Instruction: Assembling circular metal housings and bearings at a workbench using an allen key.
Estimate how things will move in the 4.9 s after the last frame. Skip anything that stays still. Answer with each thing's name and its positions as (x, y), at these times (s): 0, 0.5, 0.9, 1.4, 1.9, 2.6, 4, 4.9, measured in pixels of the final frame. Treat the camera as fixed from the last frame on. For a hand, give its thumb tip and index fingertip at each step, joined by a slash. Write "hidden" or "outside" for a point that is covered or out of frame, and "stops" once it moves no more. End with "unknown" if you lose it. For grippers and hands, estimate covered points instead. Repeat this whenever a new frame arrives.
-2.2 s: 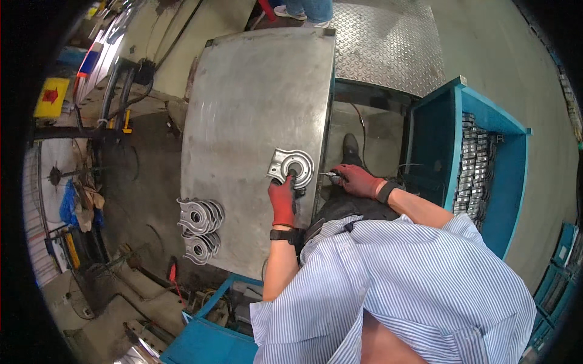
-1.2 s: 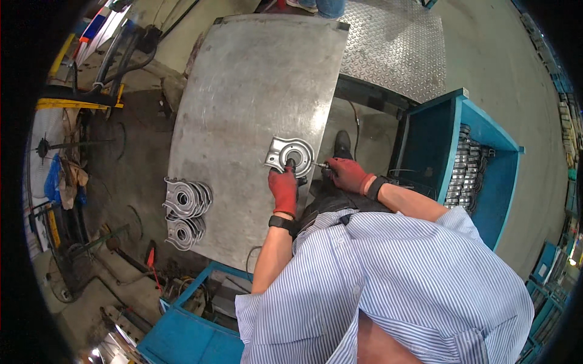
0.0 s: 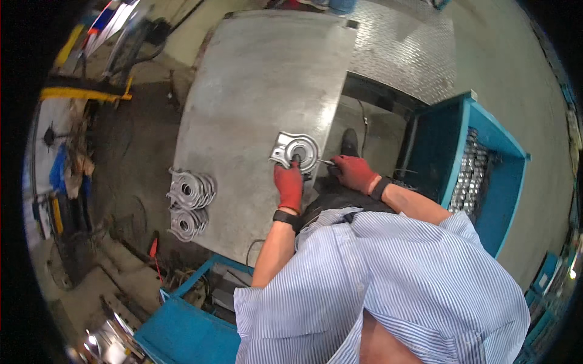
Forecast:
small metal hand tool: (331, 164) (343, 151) (342, 157) (347, 155) (349, 156) (353, 157) (412, 124) (392, 128)
circular metal housing: (296, 152) (300, 157) (249, 224) (188, 222) (185, 221) (187, 223) hidden (179, 224)
circular metal housing: hidden hidden hidden hidden hidden hidden outside (267, 115)
left hand: (301, 160)/(290, 160) (300, 161)/(297, 162) (241, 233)/(240, 233) (180, 230)/(176, 230) (179, 231)/(171, 229) (184, 229)/(178, 233) outside (254, 119)/(256, 113)
right hand: (341, 173)/(338, 161) (346, 158)/(343, 146) (348, 162)/(345, 153) (351, 161)/(347, 152) (353, 160)/(351, 154) (355, 160)/(353, 154) (411, 129)/(410, 128) (393, 132)/(388, 131)

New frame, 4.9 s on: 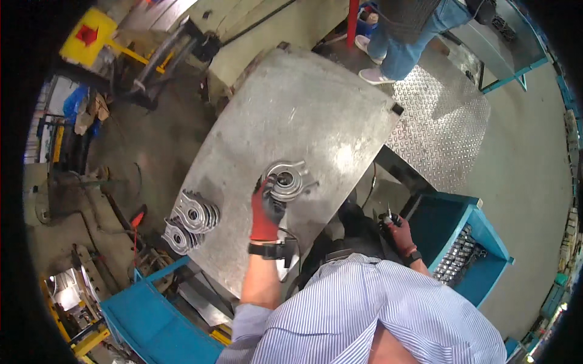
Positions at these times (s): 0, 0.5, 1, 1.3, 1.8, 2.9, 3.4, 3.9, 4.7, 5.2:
small metal hand tool: (392, 217) (373, 233) (356, 250) (341, 249) (320, 245) (318, 244) (318, 243) (322, 241) (335, 236) (338, 240)
circular metal housing: (286, 179) (300, 199) (297, 184) (288, 219) (291, 228) (292, 225) (292, 224) (293, 227) (194, 222) (190, 211)
circular metal housing: (289, 187) (303, 206) (313, 190) stops
left hand: (274, 179)/(278, 173) (294, 201)/(280, 191) (287, 190)/(283, 189) (281, 225)/(281, 228) (291, 234)/(287, 236) (291, 231)/(284, 236) (291, 232)/(282, 237) (294, 235)/(288, 234) (190, 232)/(186, 230) (185, 222)/(172, 218)
right hand: (391, 222)/(388, 218) (372, 240)/(371, 232) (354, 258)/(355, 247) (341, 258)/(341, 245) (328, 257)/(328, 244) (327, 254)/(326, 244) (327, 256)/(326, 244) (327, 251)/(328, 239) (336, 244)/(337, 233) (339, 249)/(341, 236)

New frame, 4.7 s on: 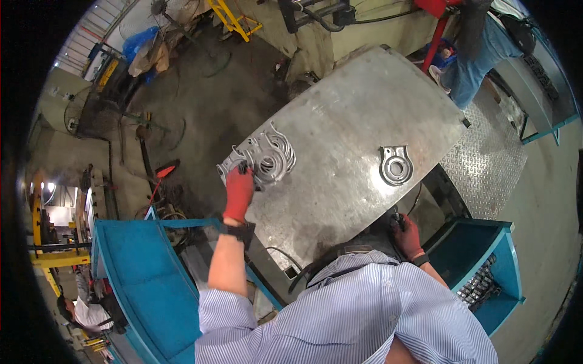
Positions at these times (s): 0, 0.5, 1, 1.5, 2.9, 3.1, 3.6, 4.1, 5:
circular metal housing: (263, 162) (264, 148) stops
circular metal housing: (395, 167) (395, 167) (392, 162) (382, 184) (372, 192) (373, 193) (376, 194) (260, 196) (246, 166)
left hand: (256, 169)/(250, 168) (255, 157)/(240, 149) (389, 168)/(371, 158) (382, 188)/(375, 185) (370, 196)/(359, 195) (371, 197)/(360, 195) (378, 198)/(371, 193) (251, 195)/(247, 197) (256, 129)/(241, 112)
right hand: (398, 226)/(401, 216) (401, 231)/(405, 219) (407, 235)/(413, 224) (403, 234)/(408, 222) (395, 230)/(398, 218) (395, 230)/(399, 217) (398, 227)/(402, 214) (404, 228)/(406, 218) (410, 227)/(415, 218)

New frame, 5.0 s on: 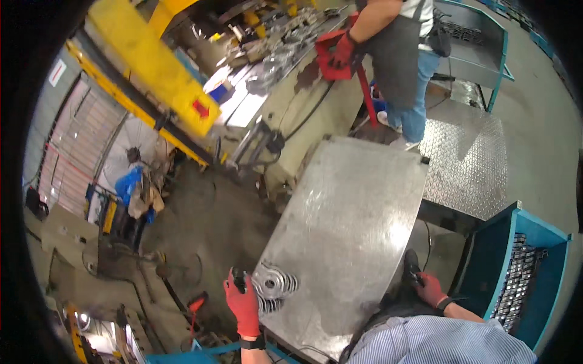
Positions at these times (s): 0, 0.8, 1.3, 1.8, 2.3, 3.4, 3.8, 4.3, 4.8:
small metal hand tool: (417, 278) (465, 251) (462, 244) (447, 250) (438, 270) (403, 293) (398, 289) stops
circular metal housing: hidden (278, 70) (267, 83) (346, 218) (361, 260) (366, 286) (372, 279) stops
circular metal housing: hidden hidden hidden (350, 222) (363, 265) (375, 248) stops
left hand: (252, 277)/(237, 268) (286, 81)/(266, 71) (273, 96)/(269, 80) (328, 215)/(336, 214) (357, 272)/(347, 269) (363, 293)/(360, 295) (374, 283)/(367, 292) (372, 285)/(362, 292) (373, 285)/(361, 293)
right hand: (419, 284)/(421, 274) (464, 254)/(466, 249) (463, 246)/(464, 240) (449, 255)/(448, 248) (440, 275)/(439, 265) (409, 302)/(406, 289) (405, 298)/(403, 287) stops

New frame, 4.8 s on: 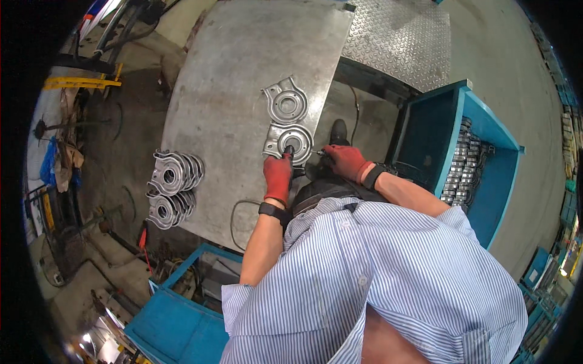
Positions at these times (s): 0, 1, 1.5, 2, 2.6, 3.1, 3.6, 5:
small metal hand tool: (322, 153) (335, 147) (340, 145) (343, 140) (332, 143) (326, 141) (324, 142) (336, 131)
circular metal housing: (290, 144) (260, 185) (212, 219) stops
circular metal housing: (286, 103) (286, 103) (286, 103) (284, 105) (293, 128) (293, 129) (293, 128) (290, 126)
left hand: (292, 151)/(282, 164) (263, 187)/(260, 192) (208, 224)/(197, 226) (288, 115)/(262, 110) (298, 135)/(289, 137) (297, 136)/(286, 145) (297, 135)/(288, 143) (293, 133)/(283, 130)
right hand: (333, 162)/(330, 150) (342, 154)/(338, 141) (347, 153)/(341, 139) (350, 150)/(347, 135) (339, 153)/(337, 138) (336, 153)/(332, 139) (333, 153)/(330, 139) (339, 143)/(339, 127)

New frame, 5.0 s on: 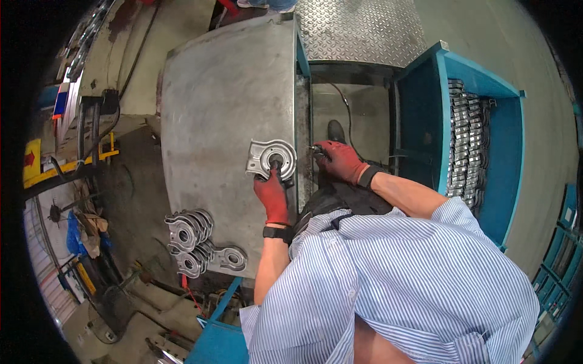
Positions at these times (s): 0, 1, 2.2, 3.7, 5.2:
small metal hand tool: (318, 150) (307, 163) (325, 151) (325, 156) (374, 87)
circular metal housing: (272, 160) (275, 161) (235, 260) (242, 256) (195, 229)
left hand: (278, 166)/(269, 164) (278, 166)/(275, 170) (231, 266)/(240, 266) (246, 262)/(242, 264) (94, 64)/(82, 56)
right hand: (324, 162)/(320, 146) (325, 172)/(317, 158) (328, 155)/(324, 148) (331, 161)/(326, 149) (378, 90)/(375, 86)

